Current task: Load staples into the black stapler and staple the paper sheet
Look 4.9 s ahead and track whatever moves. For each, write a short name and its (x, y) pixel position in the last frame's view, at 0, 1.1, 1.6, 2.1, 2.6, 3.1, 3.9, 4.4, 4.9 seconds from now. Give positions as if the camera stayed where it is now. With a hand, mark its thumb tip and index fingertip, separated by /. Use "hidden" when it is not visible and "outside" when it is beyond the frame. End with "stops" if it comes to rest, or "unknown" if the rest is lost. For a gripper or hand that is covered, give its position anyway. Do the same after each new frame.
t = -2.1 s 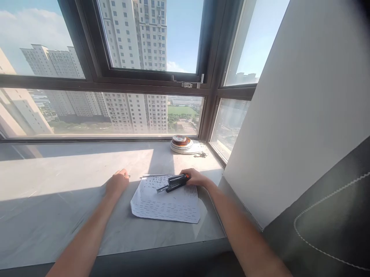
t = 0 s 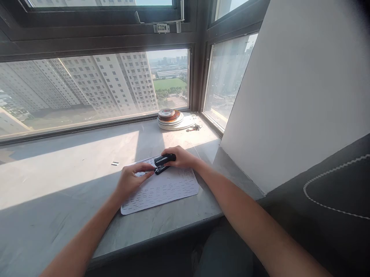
black stapler: (164, 163) (165, 163) (155, 172) (156, 171) (160, 168) (162, 172) stops
pair of staple strips: (115, 163) (115, 163) (115, 163) (115, 163) (112, 164) (130, 158) (165, 146) (194, 139) (193, 139)
left hand: (154, 172)/(154, 168) (145, 178)/(154, 172) (147, 173)/(148, 169) (151, 174)/(150, 171) (115, 162)/(116, 158) (117, 159)/(119, 161) (159, 151)/(161, 151) (157, 162)/(161, 159) (152, 158)/(151, 163)
right hand: (166, 165)/(162, 159) (166, 165)/(162, 159) (156, 175)/(152, 167) (158, 174)/(154, 166) (161, 173)/(159, 165) (160, 157)/(157, 157) (169, 146)/(169, 147) (198, 141)/(195, 141) (192, 134)/(188, 136)

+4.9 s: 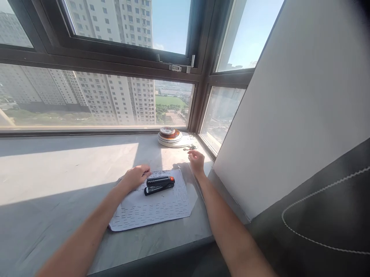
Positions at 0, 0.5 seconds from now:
right hand: (190, 154)/(186, 155) (158, 187)/(153, 176)

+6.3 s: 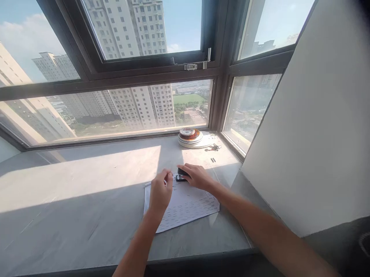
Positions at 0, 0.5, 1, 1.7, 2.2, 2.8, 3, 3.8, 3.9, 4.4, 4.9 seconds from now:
black stapler: (183, 175) (207, 158) (204, 166) (205, 165) (205, 167) (203, 169) stops
handwritten paper sheets: (180, 202) (181, 196) (178, 193) (177, 194) (177, 195) (178, 196) stops
left hand: (172, 175)/(175, 181) (176, 170)/(179, 173) (173, 168)/(175, 171) (192, 183)/(201, 176) (192, 185)/(202, 179) (193, 186)/(207, 179) (194, 187)/(206, 178) (197, 188)/(207, 180) stops
right hand: (184, 174)/(178, 166) (207, 158)/(202, 150) (201, 167)/(195, 162) (200, 167)/(201, 166) (199, 161)/(207, 167) (196, 162)/(203, 170) (194, 163)/(202, 171) (194, 166)/(200, 173) stops

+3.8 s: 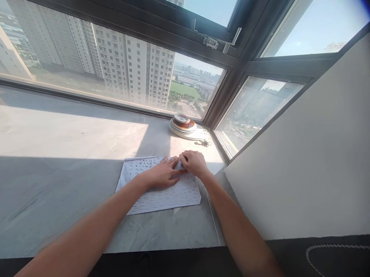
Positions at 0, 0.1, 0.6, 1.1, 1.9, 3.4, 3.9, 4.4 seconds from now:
black stapler: (187, 162) (187, 162) (187, 162) (188, 162) (189, 163) (192, 162) (197, 154) (197, 156)
left hand: (179, 178)/(191, 173) (179, 178)/(191, 173) (179, 179)/(190, 174) (179, 179)/(189, 174) (179, 179)/(188, 175) (178, 177)/(183, 176) (177, 177)/(186, 164) (178, 176)/(186, 167)
right hand: (181, 155)/(185, 164) (180, 155)/(185, 164) (180, 156)/(184, 164) (180, 157)/(182, 165) (180, 157)/(183, 165) (177, 158)/(178, 159) (189, 153)/(192, 154) (192, 148)/(192, 151)

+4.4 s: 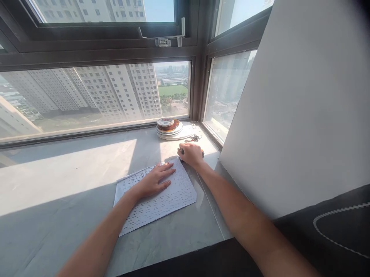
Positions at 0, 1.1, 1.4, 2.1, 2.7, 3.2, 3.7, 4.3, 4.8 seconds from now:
black stapler: (188, 155) (187, 153) (188, 153) (162, 175) (162, 177) (167, 177) (168, 171) (170, 167) (170, 166)
left hand: (171, 182)/(178, 170) (167, 176)/(171, 171) (165, 172)/(169, 169) (156, 161)/(162, 160) stops
right hand: (180, 149)/(182, 151) (180, 150)/(183, 153) (180, 152)/(188, 154) (157, 170)/(163, 171) (151, 177)/(160, 174) (162, 165)/(171, 172) (165, 172)/(167, 168) (176, 144)/(174, 157) (175, 147)/(175, 157)

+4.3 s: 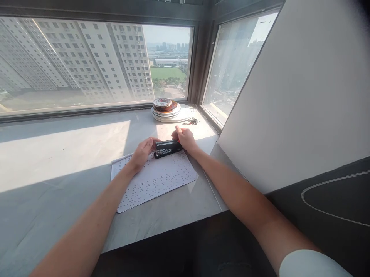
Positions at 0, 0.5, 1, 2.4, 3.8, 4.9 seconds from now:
black stapler: (168, 148) (168, 148) (161, 142) (160, 157) stops
pair of staple strips: (189, 134) (189, 134) (189, 134) (189, 134) (187, 136) (157, 141)
left hand: (154, 138)/(162, 142) (157, 139)/(162, 142) (149, 135)/(152, 136) (151, 138)/(151, 137) (153, 137)/(155, 142) (156, 140)/(157, 137)
right hand: (174, 125)/(172, 138) (173, 128)/(173, 139) (167, 142)/(160, 142) (160, 160)/(158, 155) (192, 134)/(192, 135) (158, 141)/(157, 141)

